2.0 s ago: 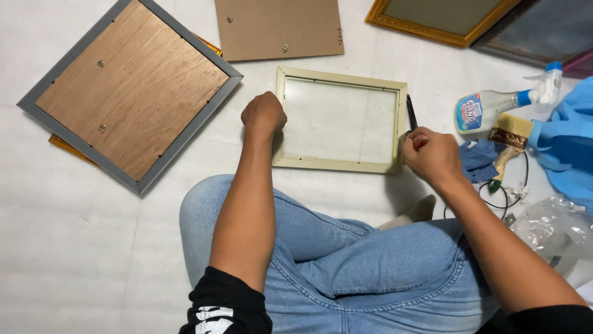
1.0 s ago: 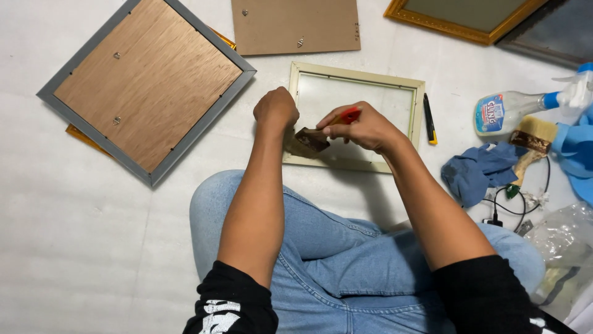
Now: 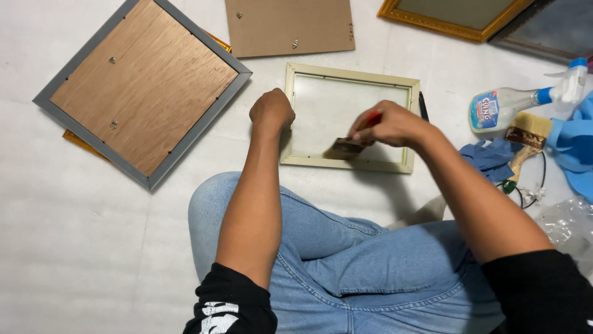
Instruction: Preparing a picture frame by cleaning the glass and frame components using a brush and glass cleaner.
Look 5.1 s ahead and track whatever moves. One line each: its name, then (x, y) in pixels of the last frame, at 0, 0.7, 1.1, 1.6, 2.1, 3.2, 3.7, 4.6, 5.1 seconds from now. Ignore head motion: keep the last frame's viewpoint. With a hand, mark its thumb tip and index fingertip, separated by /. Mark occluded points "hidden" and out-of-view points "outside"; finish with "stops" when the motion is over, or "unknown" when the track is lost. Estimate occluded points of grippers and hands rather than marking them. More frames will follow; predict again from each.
red-tipped paintbrush: (354, 140) (413, 150) (434, 146) (429, 136) (440, 102) (321, 90) (333, 97) (355, 120) (314, 107)
left hand: (282, 116)/(280, 109) (298, 120)/(276, 108) (295, 119)/(276, 118) (296, 117)/(279, 115) (295, 123)/(279, 115) (280, 119)/(272, 109) (288, 122)/(270, 107) (345, 142)/(340, 99) (312, 105)/(304, 88)
right hand: (356, 137)/(353, 133) (415, 150)/(411, 145) (446, 139)/(436, 145) (441, 122)/(430, 137) (439, 104)/(435, 101) (330, 75)/(324, 83) (337, 104)/(329, 97) (361, 131)/(356, 119) (369, 139)/(372, 153)

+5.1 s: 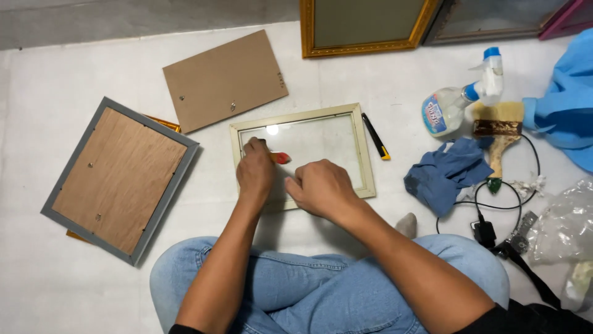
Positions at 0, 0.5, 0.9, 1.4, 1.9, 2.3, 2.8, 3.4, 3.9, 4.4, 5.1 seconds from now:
red-tipped paintbrush: (269, 155) (291, 130) (241, 165) (267, 151) (324, 133) (326, 148) (334, 129) (262, 166) (304, 166) (259, 187) (346, 162)
left hand: (265, 154)/(255, 141) (304, 134)/(298, 134) (247, 155)/(235, 152) (276, 144)/(262, 141) (335, 128)/(328, 123) (337, 144)/(327, 128) (343, 130)/(341, 116) (261, 171)/(252, 148) (314, 174)/(310, 155) (261, 195)/(257, 185) (349, 169)/(344, 166)
right hand: (291, 183)/(306, 192) (323, 159)/(345, 186) (392, 112)/(386, 148) (424, 103)/(409, 137) (430, 98)/(418, 132) (430, 97)/(415, 127) (425, 101)/(411, 129) (421, 95)/(417, 130) (417, 96)/(411, 125) (402, 99)/(399, 131) (410, 97)/(404, 127)

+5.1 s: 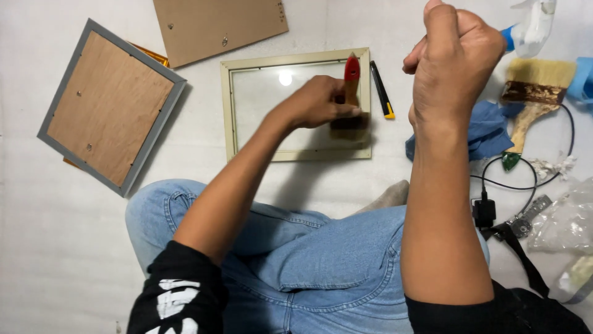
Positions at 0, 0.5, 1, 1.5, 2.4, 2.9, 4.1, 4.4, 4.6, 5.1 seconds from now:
red-tipped paintbrush: (351, 106) (329, 131) (295, 119) (316, 117) (336, 110) (343, 103) (352, 76) (245, 77) (285, 74) (364, 54)
left hand: (353, 114)/(349, 110) (321, 141)/(320, 139) (297, 131)/(291, 131) (237, 112)/(215, 94) (253, 126)/(217, 87) (256, 130)/(219, 86) (263, 139)/(224, 85) stops
right hand: (435, 11)/(419, 55) (367, 39)/(377, 72) (283, 115)/(289, 111) (315, 111)/(324, 113) (343, 99)/(346, 105) (353, 87)/(355, 102) (355, 62)/(361, 77) (249, 68)/(253, 75) (289, 62)/(299, 73) (365, 43)/(372, 50)

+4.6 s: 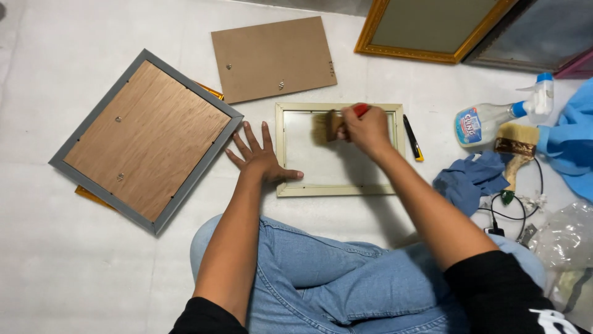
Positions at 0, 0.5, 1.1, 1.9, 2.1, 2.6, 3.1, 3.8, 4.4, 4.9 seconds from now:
red-tipped paintbrush: (338, 122) (416, 116) (356, 162) (430, 203) stops
glass cleaner spray bottle: (491, 120) (491, 120) (491, 120) (491, 120) (511, 122) (446, 142) (379, 194) (459, 151) (469, 125) (471, 126)
dark blue cloth: (470, 181) (470, 181) (470, 181) (470, 181) (470, 181) (470, 181) (470, 181) (470, 181) (470, 181) (514, 177)
left hand: (303, 175)/(263, 124) (304, 174)/(264, 121) (305, 170)/(265, 121) (308, 165)/(268, 121) (309, 165)/(268, 121) (297, 166)/(257, 122) (297, 165)/(255, 121) (297, 168)/(256, 123) (297, 165)/(258, 121) (299, 158)/(260, 117)
right hand: (344, 113)/(345, 122) (415, 108)/(414, 114) (353, 162)/(355, 166) (450, 173)/(484, 157) (478, 123)/(514, 120) (430, 125)/(433, 111) (351, 180)/(359, 176) (441, 136)/(444, 119) (481, 153)/(488, 126) (548, 176)/(548, 166)

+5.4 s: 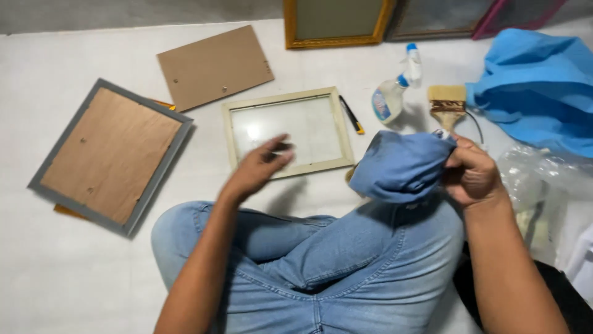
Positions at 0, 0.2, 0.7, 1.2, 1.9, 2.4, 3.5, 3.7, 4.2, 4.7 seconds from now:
dark blue cloth: (401, 167) (340, 179) (287, 110) (281, 111) (288, 121) (284, 117) (220, 111) (232, 149) (228, 151) (231, 160)
left hand: (287, 154)/(284, 137) (316, 175)/(319, 171) (274, 109)/(273, 112) (275, 117)/(268, 122) (226, 141)/(216, 139) (224, 142)/(221, 138) stops
right hand: (450, 162)/(434, 142) (383, 164)/(362, 148) (320, 97)/(316, 93) (281, 113)/(280, 101) (287, 141)/(297, 121) (295, 134)/(295, 120) (239, 128)/(232, 115) (247, 160)/(239, 149) (242, 159)/(235, 148) (246, 167)/(236, 155)

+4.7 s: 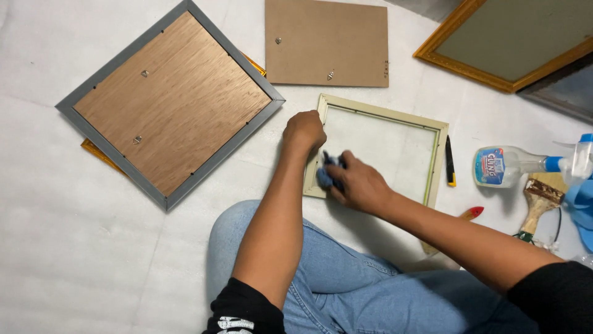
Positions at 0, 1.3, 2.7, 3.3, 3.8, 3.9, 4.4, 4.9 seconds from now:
dark blue cloth: (330, 173) (428, 181) (321, 129) (331, 139) (336, 128) (330, 119) (376, 146) (380, 147)
cream picture frame with glass: (376, 155) (376, 155) (343, 159) (339, 156) (340, 159) (337, 158) stops
left hand: (315, 135)/(314, 124) (381, 147)/(353, 132) (329, 153)/(325, 117) (348, 154)/(335, 126) (338, 141)/(334, 121) (332, 129)/(328, 113) (376, 165)/(379, 142) (369, 165)/(376, 142)
right hand: (337, 183)/(330, 164) (445, 180)/(436, 159) (397, 188)/(404, 170) (390, 184)/(400, 167) (392, 189)/(398, 170) (390, 189)/(397, 170) stops

